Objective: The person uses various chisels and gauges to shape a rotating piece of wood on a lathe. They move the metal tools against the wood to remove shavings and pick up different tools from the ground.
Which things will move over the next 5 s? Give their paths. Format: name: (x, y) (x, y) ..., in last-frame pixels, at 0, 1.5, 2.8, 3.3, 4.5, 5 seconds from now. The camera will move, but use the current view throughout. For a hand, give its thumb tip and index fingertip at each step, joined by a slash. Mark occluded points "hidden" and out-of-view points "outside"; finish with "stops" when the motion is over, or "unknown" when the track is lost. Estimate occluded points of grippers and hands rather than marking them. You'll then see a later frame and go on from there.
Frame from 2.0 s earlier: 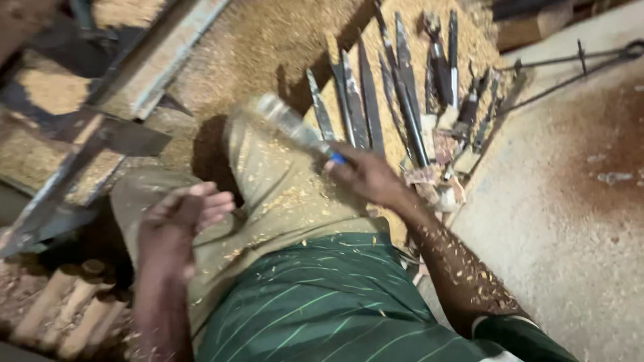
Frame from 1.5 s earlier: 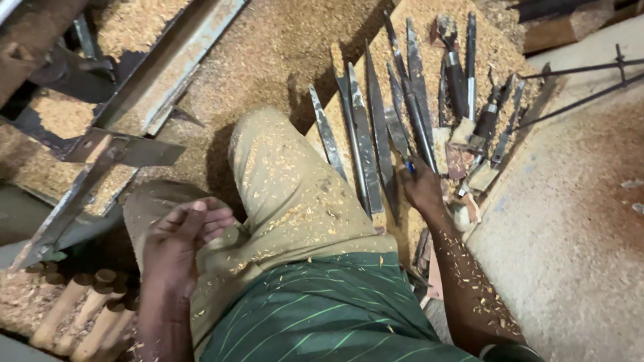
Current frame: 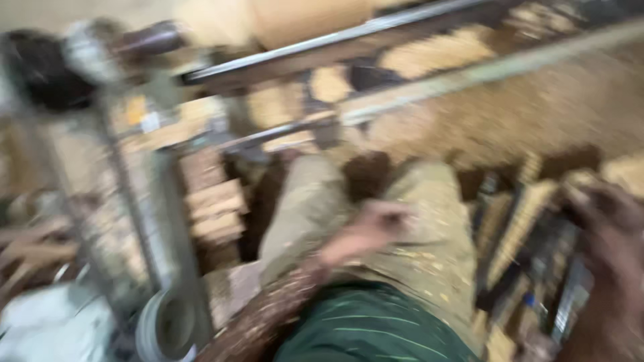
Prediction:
flat steel chisel with square butt: (523, 256) (301, 154) (301, 151) (299, 153) (520, 252) (497, 267)
left hand: (406, 227)/(413, 218) (266, 52)/(288, 65) (266, 52)/(288, 60) (264, 54)/(283, 66) unknown
right hand: (562, 192)/(563, 192) (296, 189)/(311, 139) (295, 188)/(310, 135) (292, 191)/(307, 138) (503, 291)/(521, 289) (493, 288)/(495, 294)

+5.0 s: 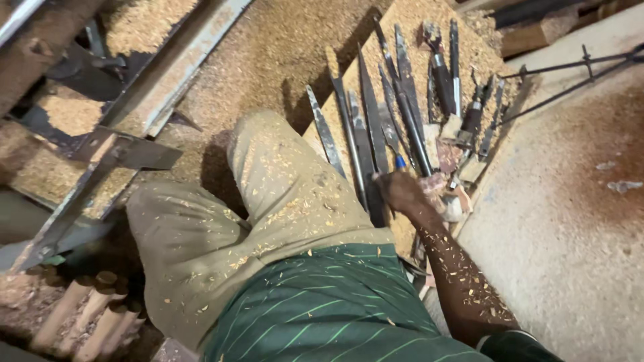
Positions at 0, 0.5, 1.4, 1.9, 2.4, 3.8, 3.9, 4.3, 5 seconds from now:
long dark double-ended flat chisel: (374, 126) (303, 170) (60, 320) (107, 275) (97, 256) (88, 263) (85, 263) (87, 266) (211, 236)
right hand: (376, 175)/(382, 178) (365, 99)/(374, 99) (278, 218)/(270, 209) (163, 307)/(140, 242) (100, 342)/(81, 266) (95, 336)/(86, 260) (98, 335)/(86, 259) (100, 337)/(85, 260) (314, 190)/(317, 185)

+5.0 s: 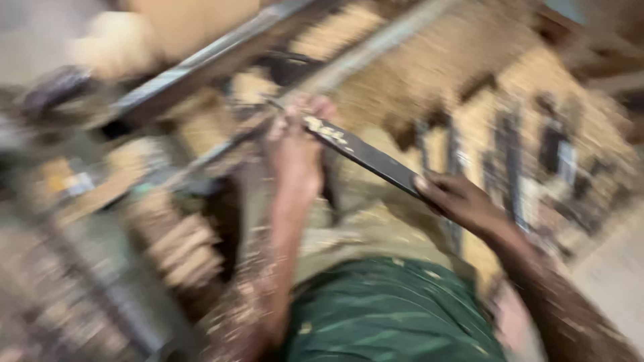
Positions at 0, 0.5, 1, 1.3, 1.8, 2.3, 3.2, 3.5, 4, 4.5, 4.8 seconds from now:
long dark double-ended flat chisel: (377, 163) (389, 169) (399, 174) (298, 165) (277, 166) stops
left hand: (290, 107)/(304, 99) (544, 183)/(552, 151) (319, 110)/(324, 117) (220, 97)/(242, 89) (185, 74)/(201, 73) (182, 70)/(199, 73) (180, 72)/(201, 74) (182, 73)/(197, 74) (181, 74)/(192, 72) stops
right hand: (420, 191)/(417, 192) (500, 159)/(493, 164) (396, 196)/(392, 151) (319, 206)/(303, 151) (286, 190)/(277, 143) (280, 182)/(274, 136) (278, 183)/(273, 139) (277, 181)/(273, 138) (274, 183)/(272, 138) stops

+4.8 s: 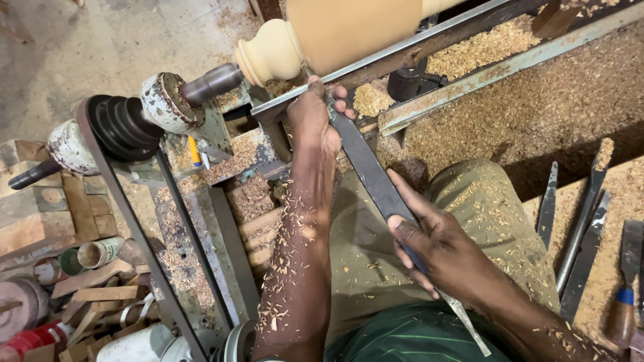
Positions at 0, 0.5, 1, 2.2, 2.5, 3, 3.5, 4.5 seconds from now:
long dark double-ended flat chisel: (384, 194) (389, 193) (390, 193) (380, 204) (379, 204) (380, 205) (385, 206) (375, 208)
right hand: (388, 223)/(390, 170) (394, 221)/(395, 168) (395, 220)/(393, 167) (383, 234)/(386, 178) (380, 234)/(385, 179) (381, 234)/(383, 181) (389, 233)/(392, 184) (372, 232)/(377, 178)

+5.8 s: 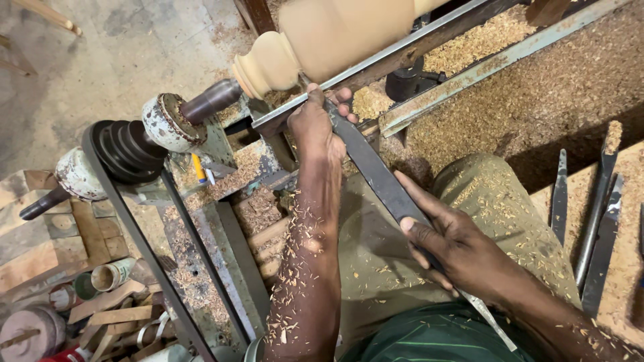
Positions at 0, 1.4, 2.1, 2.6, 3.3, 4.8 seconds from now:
long dark double-ended flat chisel: (394, 199) (402, 193) (404, 192) (403, 191) (429, 192) (378, 209)
left hand: (312, 86)/(324, 86) (313, 86)/(326, 87) (314, 84)/(327, 88) (314, 85)/(328, 86) (333, 102)/(352, 98) (326, 87)/(333, 88)
right hand: (402, 227)/(401, 177) (415, 224)/(409, 174) (418, 222)/(412, 173) (416, 221)/(411, 173) (464, 229)/(454, 187) (368, 237)/(370, 176)

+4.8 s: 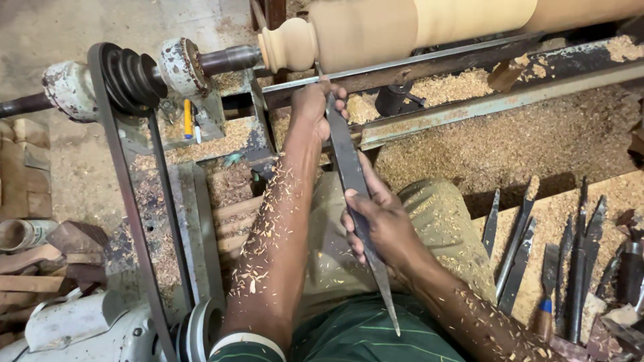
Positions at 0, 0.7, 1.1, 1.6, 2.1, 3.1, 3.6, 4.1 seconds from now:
long dark double-ended flat chisel: (354, 191) (350, 186) (349, 186) (348, 187) (348, 186) (507, 226) (528, 279) (523, 291)
left hand: (330, 83)/(335, 85) (325, 77)/(329, 77) (325, 76)/(328, 77) (324, 78)/(329, 76) (325, 78)/(329, 78) (303, 68)/(287, 20) unknown
right hand: (350, 197)/(360, 152) (344, 191)/(357, 149) (343, 191)/(356, 150) (343, 192)/(357, 151) (344, 193)/(356, 151) (520, 255)/(516, 277) (536, 308)/(526, 328) (526, 303)/(517, 310)

